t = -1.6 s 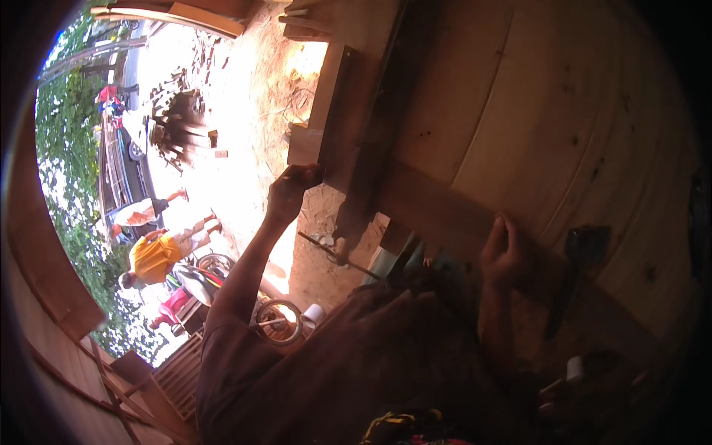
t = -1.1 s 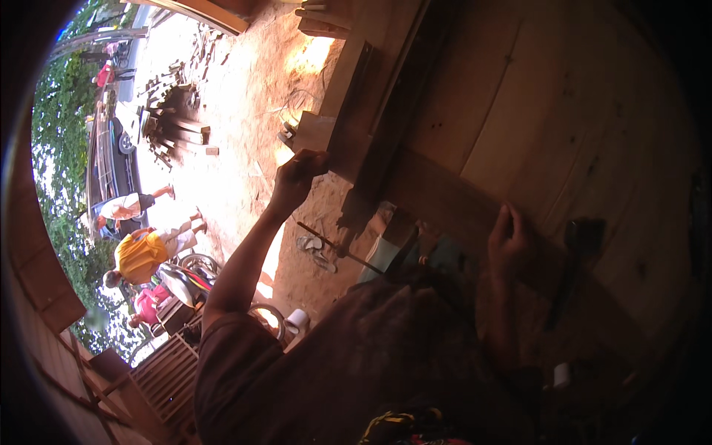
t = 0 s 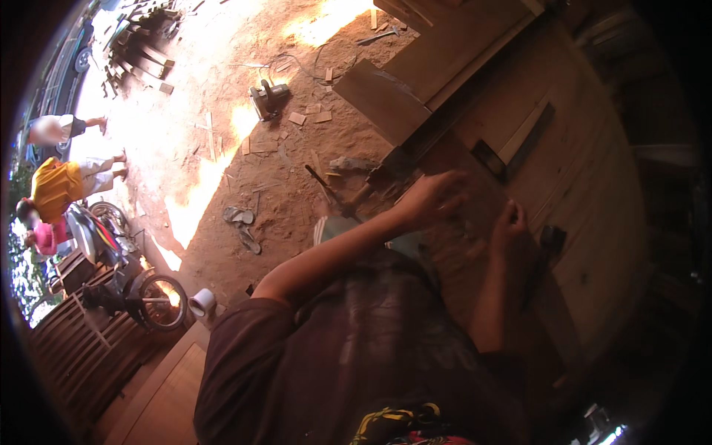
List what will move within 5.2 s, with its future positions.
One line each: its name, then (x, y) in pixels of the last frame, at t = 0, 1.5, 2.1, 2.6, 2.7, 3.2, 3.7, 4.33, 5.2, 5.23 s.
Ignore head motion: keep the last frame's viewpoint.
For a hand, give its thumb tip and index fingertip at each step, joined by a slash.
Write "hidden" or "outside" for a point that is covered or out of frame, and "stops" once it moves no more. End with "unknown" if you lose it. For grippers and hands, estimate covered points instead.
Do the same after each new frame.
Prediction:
metal try square with red-marked handle: (516, 154) (516, 154) (516, 154) (516, 154) (516, 154) (501, 165) (521, 47) outside (445, 61) (433, 65)
left hand: (464, 198)/(463, 176) (225, 131)/(233, 128) (276, 103)/(285, 98) (293, 59)/(303, 61) (294, 56)/(302, 58) (357, 47)/(369, 48) (456, 14)/(455, 25) outside (420, 55)/(429, 55) (402, 62)/(414, 61)
right hand: (511, 201)/(512, 200) (399, 208)/(417, 210) (392, 215)/(413, 223) (445, 197)/(459, 211) (474, 180)/(491, 194) (503, 160)/(509, 170) (492, 76)/(498, 75) (485, 120)/(488, 122) (457, 188)/(464, 193) (442, 201)/(449, 206)

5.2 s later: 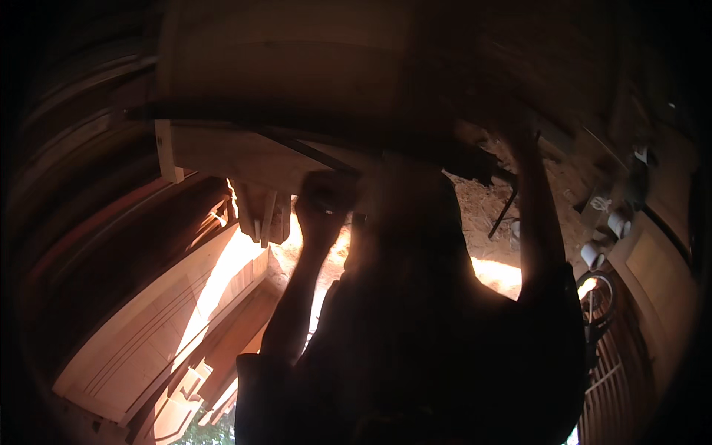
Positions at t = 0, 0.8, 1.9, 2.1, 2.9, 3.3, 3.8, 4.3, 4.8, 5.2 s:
metal try square with red-marked handle: (328, 162) (367, 183) (320, 53) (345, 50) (339, 51) stops
long metal bar clamp: (317, 122) (327, 129) (360, 117) (360, 119) (325, 115) (349, 115) (348, 111) (337, 114) (336, 111) (348, 117)
left hand: (348, 192)/(339, 183) (428, 229)/(413, 218) (389, 66)/(358, 59) (470, 88)/(458, 64) (490, 239)/(498, 210) (434, 153)/(457, 114) (433, 143)/(453, 113) (431, 150)/(451, 116) (421, 157)/(446, 117) (426, 153)/(449, 120)
right hand: (471, 81)/(468, 67) (520, 180)/(517, 175) (475, 196)/(471, 189) (464, 187)/(460, 183) (495, 112)/(494, 106) (514, 109)/(503, 110) (448, 220)/(449, 219) (418, 159)/(413, 161) (490, 156)/(476, 144) (465, 217)/(463, 213)

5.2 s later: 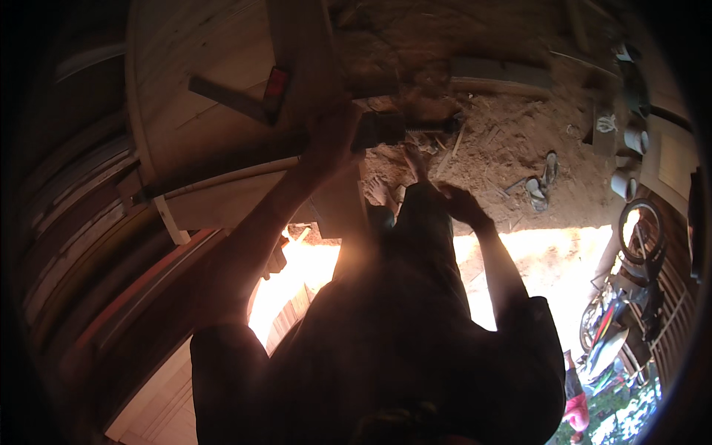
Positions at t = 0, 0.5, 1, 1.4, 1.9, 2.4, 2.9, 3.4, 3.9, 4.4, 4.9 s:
long metal bar clamp: (278, 148) (274, 147) (240, 159) (205, 170) (214, 147) (236, 124) (259, 108) (302, 122) (302, 122) (302, 122) (254, 131)
small flat wooden block: hidden (361, 160) (310, 147) (267, 138) (218, 130) (218, 130) (218, 130) (218, 130) (241, 111) (369, 188) (359, 148)
left hand: (360, 149)/(360, 109) (364, 150)/(362, 102) (389, 143)/(384, 97) (234, 156)/(216, 147) (175, 187)/(177, 188) (168, 191)/(179, 187) (165, 194)/(175, 187) (178, 200)/(179, 192) (166, 200)/(161, 200) (249, 158)/(232, 140) (355, 143)/(346, 99)
right hand: (443, 196)/(443, 194) (354, 173)/(353, 165) (523, 168)/(521, 159) (347, 97)/(344, 66) (252, 126)/(240, 94) (243, 160)/(229, 137) (245, 159)/(229, 138) (247, 163)/(235, 136) (266, 119)/(253, 93) (367, 213)/(380, 190) (360, 152)/(361, 139)

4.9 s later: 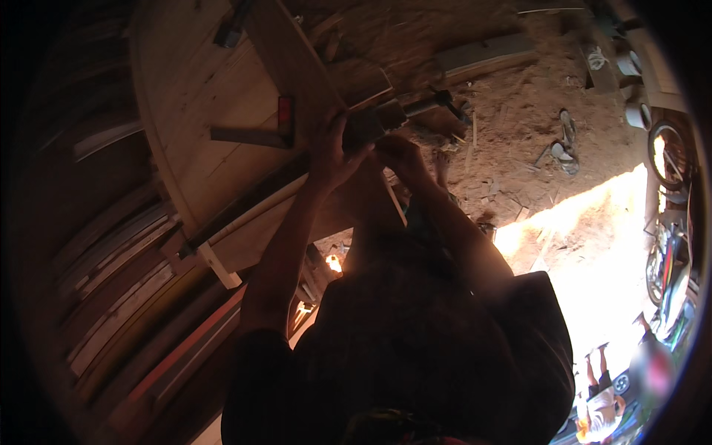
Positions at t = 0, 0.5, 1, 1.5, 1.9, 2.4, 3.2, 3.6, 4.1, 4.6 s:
long metal bar clamp: (284, 176) (286, 184) (284, 193) (298, 190) (306, 185) (317, 196) (305, 191) (312, 203) (309, 187) (320, 195)
left hand: (371, 146)/(349, 110) (371, 145)/(347, 108) (374, 153)/(352, 111) (384, 154)/(355, 112) (390, 155)/(359, 110) (381, 163)/(355, 119) (376, 156)/(349, 112) (381, 163)/(351, 117) (387, 148)/(349, 107) (507, 157)/(505, 153)
right hand: (379, 155)/(377, 144) (377, 160)/(377, 143) (382, 164)/(381, 143) (441, 123)/(440, 106) (465, 103)/(458, 92) (454, 170)/(445, 168) (452, 150)/(448, 132) (400, 66)/(405, 60) (432, 62)/(422, 42) (419, 84)/(419, 81)

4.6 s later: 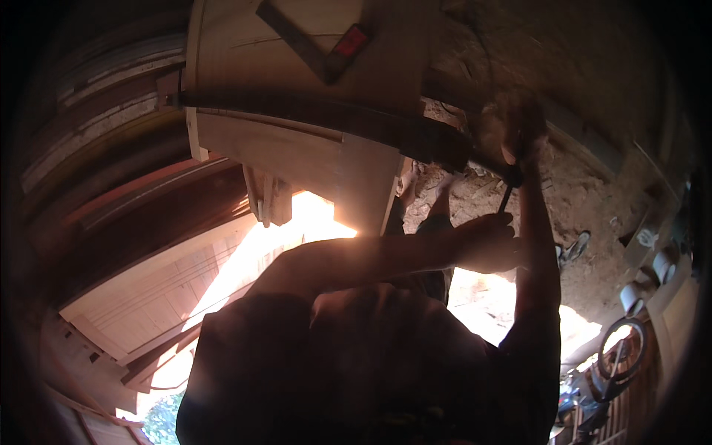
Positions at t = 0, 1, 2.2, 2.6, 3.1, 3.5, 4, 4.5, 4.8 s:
metal try square with red-marked handle: (309, 53) (309, 53) (309, 53) (309, 53) (309, 53) (309, 53) (309, 53) (326, 48) (319, 40)
long metal bar clamp: (334, 115) (327, 112) (309, 107) (318, 92) (314, 101) (311, 124) (301, 98) stops
left hand: (511, 259)/(513, 254) (560, 159)/(562, 142) (465, 223)/(469, 210) (501, 177)/(505, 163) (514, 178)/(526, 177) (505, 187)/(508, 180) (410, 162)/(392, 155) (395, 46)/(372, 34) (372, 48)/(358, 37)
right hand: (505, 119)/(508, 116) (469, 171)/(466, 178) (506, 177)/(502, 181) (543, 89)/(552, 75) (497, 115)/(503, 110) (468, 159)/(471, 172) (575, 112)/(574, 117) (608, 101)/(608, 109) (609, 100)/(608, 108)

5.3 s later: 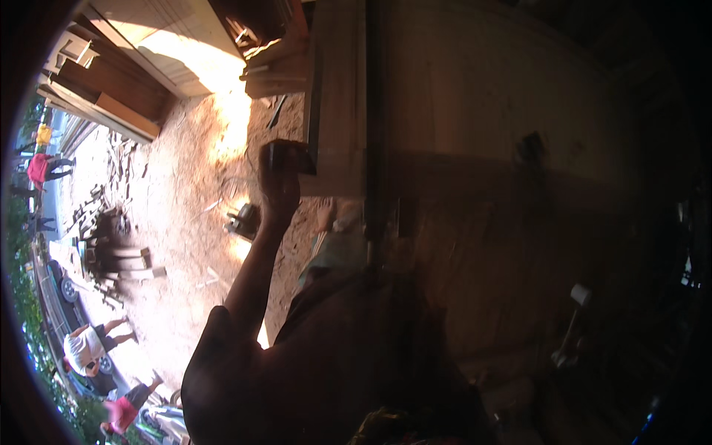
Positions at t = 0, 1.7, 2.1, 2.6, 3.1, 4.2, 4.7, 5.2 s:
metal try square with red-marked handle: (310, 139) (346, 9) (366, 6) (311, 57) (230, 139) (388, 131) (384, 125) (375, 136)
left hand: (294, 151)/(299, 148) (352, 16)/(346, 13) (388, 34)/(382, 25) (298, 61)/(301, 72) (215, 133)/(223, 142) (416, 191)/(418, 158) (408, 185)/(406, 154) (404, 188)/(402, 155)
right hand: (434, 299)/(431, 298) (417, 312)/(413, 313) (409, 314)/(405, 313) (420, 309)/(420, 305) (524, 188)/(547, 181) (386, 296)/(386, 296) (431, 327)/(428, 325) (441, 296)/(436, 296)

